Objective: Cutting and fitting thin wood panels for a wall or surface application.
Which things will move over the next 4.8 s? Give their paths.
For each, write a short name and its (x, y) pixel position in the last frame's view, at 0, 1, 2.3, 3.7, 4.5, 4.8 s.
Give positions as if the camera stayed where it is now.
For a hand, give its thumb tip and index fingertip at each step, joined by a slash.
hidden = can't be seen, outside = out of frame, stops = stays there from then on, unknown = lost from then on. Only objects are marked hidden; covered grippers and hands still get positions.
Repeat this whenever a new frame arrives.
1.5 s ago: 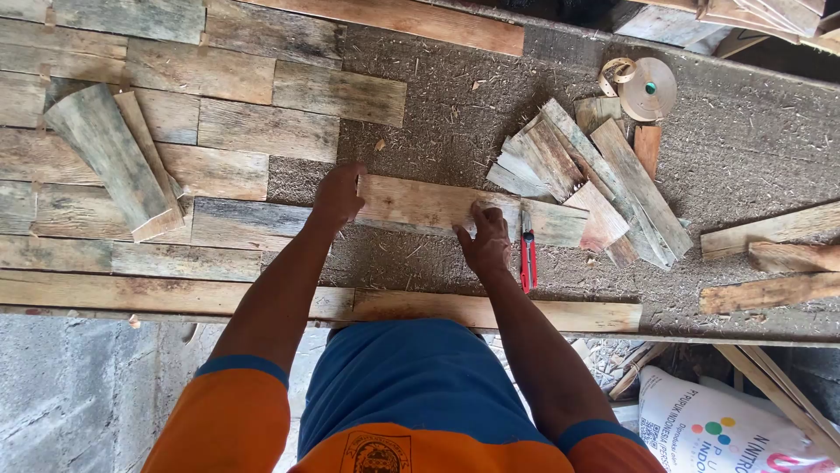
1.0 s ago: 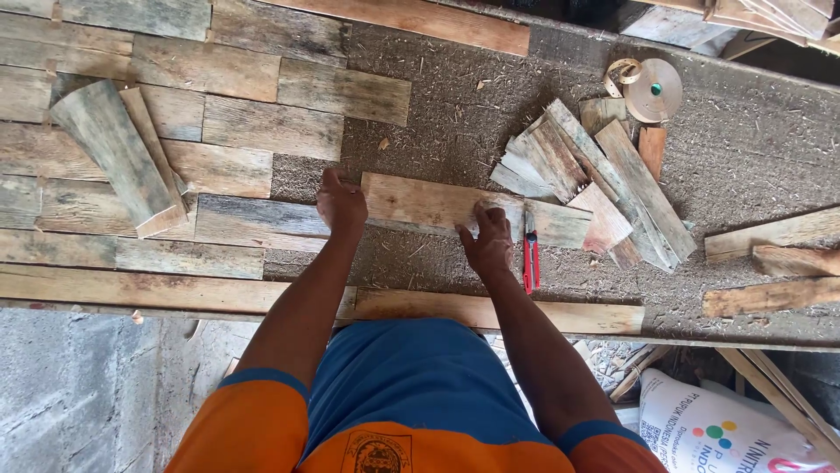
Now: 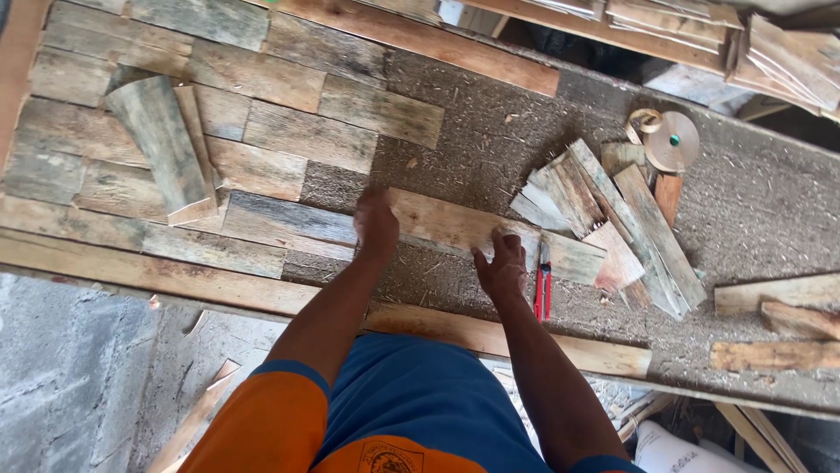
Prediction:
red utility knife: (542, 286) (542, 286) (518, 250) (503, 234) (498, 253) (498, 263)
left hand: (381, 204)/(387, 200) (462, 247)/(466, 220) (453, 254)/(469, 229) (455, 261)/(491, 246) (461, 271)/(487, 246) (454, 263)/(487, 246)
right hand: (473, 253)/(493, 230) (480, 250)/(498, 228) (517, 273)/(524, 241) (498, 264)/(509, 228) (502, 277)/(499, 249) (500, 290)/(500, 259)

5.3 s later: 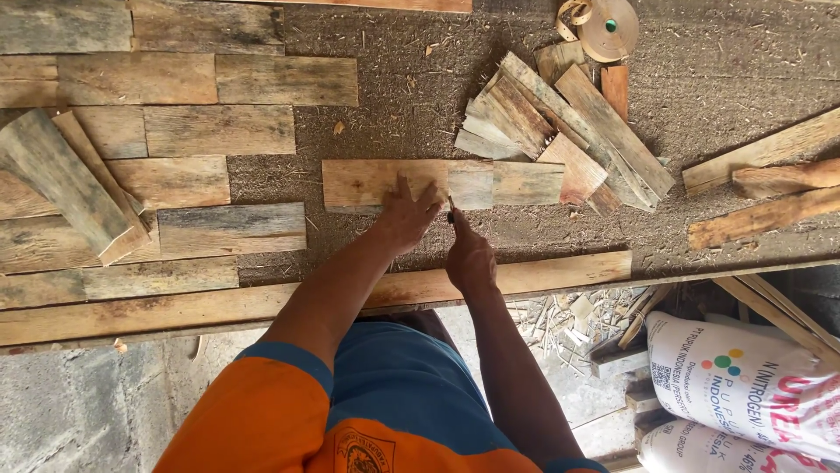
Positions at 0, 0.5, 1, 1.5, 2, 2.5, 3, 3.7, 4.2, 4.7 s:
red utility knife: (453, 214) (449, 232) (455, 225) (449, 184) (450, 189) (450, 220) (451, 238) (572, 197) (601, 188) (564, 188)
greenish pale wood piece: (528, 184) (528, 184) (528, 184) (528, 184) (528, 184) (528, 184) (528, 184) (528, 191) (548, 184) (581, 179)
left hand: (414, 226)/(441, 199) (410, 222)/(441, 206) (409, 224)/(439, 206) (405, 233)/(442, 204) (409, 234)/(443, 205) (410, 234)/(442, 205) (403, 231)/(442, 206) (411, 235)/(427, 189) (413, 243)/(434, 190) (414, 224)/(449, 199)
right hand: (461, 241)/(455, 209) (455, 266)/(454, 223) (463, 253)/(460, 219) (457, 207)/(456, 179) (459, 215)/(451, 186) (460, 244)/(452, 214) (453, 268)/(453, 232) (557, 213)/(570, 208) (582, 197)/(582, 203) (562, 201)/(566, 174)

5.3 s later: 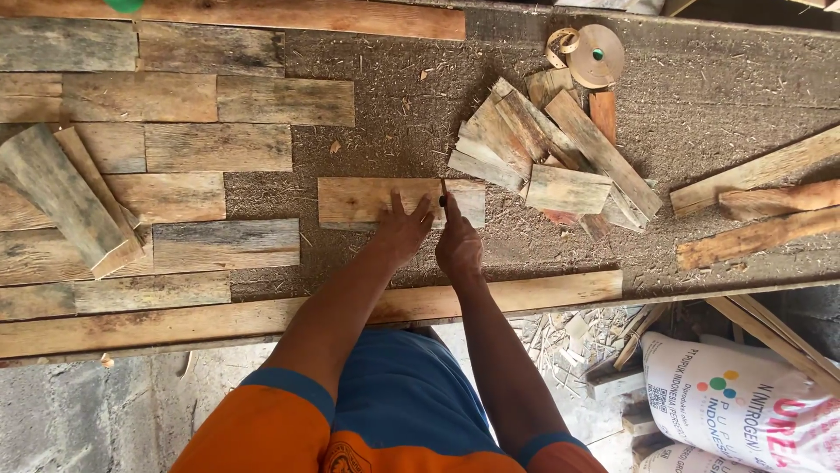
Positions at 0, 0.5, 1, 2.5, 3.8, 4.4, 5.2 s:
red utility knife: (444, 200) (443, 206) (445, 226) (442, 198) (442, 202) (442, 237) (516, 228)
left hand: (409, 239)/(432, 211) (404, 244)/(438, 215) (398, 249)/(435, 213) (411, 256)/(433, 219) (405, 251)/(435, 220) (410, 252)/(434, 219) (413, 261)/(432, 221)
right hand: (450, 224)/(454, 194) (451, 228)/(447, 199) (453, 250)/(445, 221) (449, 225)/(449, 192) (451, 234)/(443, 199) (451, 263)/(442, 233) (515, 229)/(533, 234)

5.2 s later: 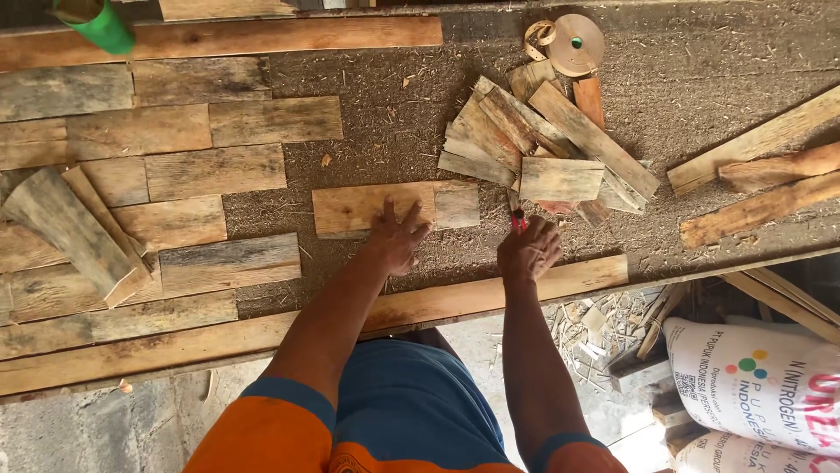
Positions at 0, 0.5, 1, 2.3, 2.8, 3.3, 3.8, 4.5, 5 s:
red utility knife: (517, 221) (527, 233) (527, 233) (493, 211) (437, 200) (434, 198) (437, 222) (464, 263) (480, 260)
grey weathered wood panel: (457, 204) (452, 201) (455, 198) (358, 229) stops
left hand: (415, 264)/(431, 223) (416, 263)/(432, 222) (416, 263)/(433, 222) (414, 268)/(431, 222) (409, 268)/(429, 223) (407, 267)/(428, 223) (402, 268)/(428, 225) (397, 266)/(427, 223) (405, 273)/(427, 225)
right hand: (516, 223)/(535, 226) (472, 196)/(479, 185) (475, 181)/(477, 190) (494, 220)/(505, 216) (445, 228)/(443, 193) (444, 232)/(442, 194) (445, 245)/(437, 219) (477, 271)/(479, 265) (470, 207)/(482, 198)

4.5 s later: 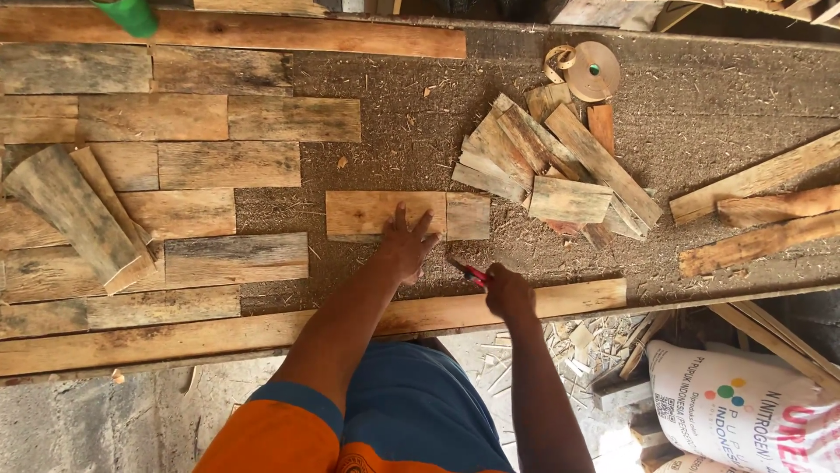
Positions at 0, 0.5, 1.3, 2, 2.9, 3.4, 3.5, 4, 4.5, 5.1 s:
red utility knife: (474, 275) (489, 272) (489, 272) (489, 272) (505, 260) (485, 262) (486, 263) (491, 258) (489, 248) (489, 236)
light tan wood panel: (385, 213) (386, 215) (386, 218) (392, 209) (392, 209) (392, 209) (389, 205) (392, 208) (390, 212) (420, 239)
small square grey wood offcut: (469, 217) (466, 218) (575, 270) (485, 238) outside hidden hidden hidden hidden hidden
left hand: (408, 273)/(440, 232) (416, 281)/(441, 235) (429, 275)/(439, 237) (441, 242)/(430, 236) outside (388, 192)/(391, 179) (394, 213)/(402, 188) (403, 222)/(421, 199) (396, 230)/(418, 188) (436, 235)/(451, 221)
right hand: (486, 283)/(488, 277) (483, 220)/(494, 211) (578, 289)/(574, 290) (501, 249)/(498, 255) (478, 260)/(474, 263) (504, 263)/(500, 241) (501, 265)/(502, 243) (495, 263)/(494, 247) (488, 254)/(494, 253) (479, 239)/(485, 235)

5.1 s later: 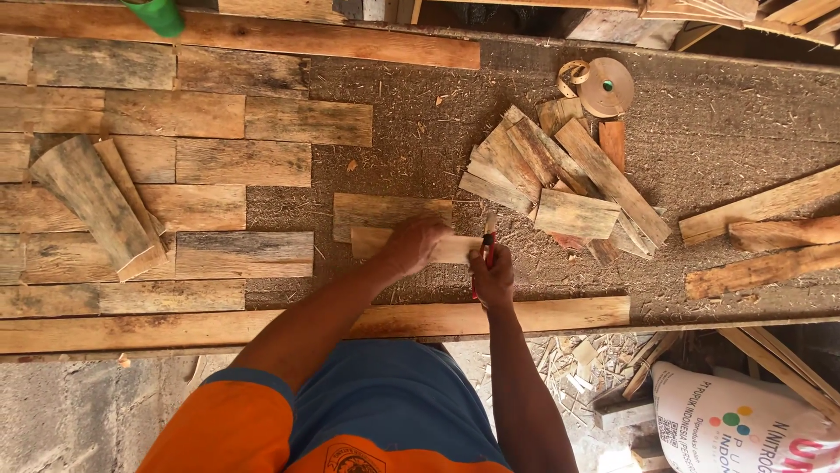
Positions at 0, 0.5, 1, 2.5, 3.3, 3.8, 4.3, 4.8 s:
red utility knife: (487, 250) (538, 258) (535, 246) (433, 182) (440, 209) (441, 223) (427, 171) (424, 168)
light tan wood panel: (417, 247) (472, 271) (488, 266) stops
grey weathered wood panel: (388, 213) (396, 222) (382, 209) (360, 185) (363, 193) (360, 187) (354, 174) (350, 163)
left hand: (435, 245)/(450, 231) (380, 230)/(396, 200) (375, 235)/(384, 190) (401, 240)/(422, 180) (409, 226)/(428, 200) (403, 226)/(427, 203) (394, 208)/(412, 172) (391, 206)/(411, 171)
right hand: (476, 251)/(483, 248) (519, 265)/(530, 267) (528, 251)/(539, 246) (452, 207)/(437, 181) (454, 231)/(438, 202) (457, 246)/(442, 217) (442, 200)/(433, 168) (440, 200)/(435, 166)

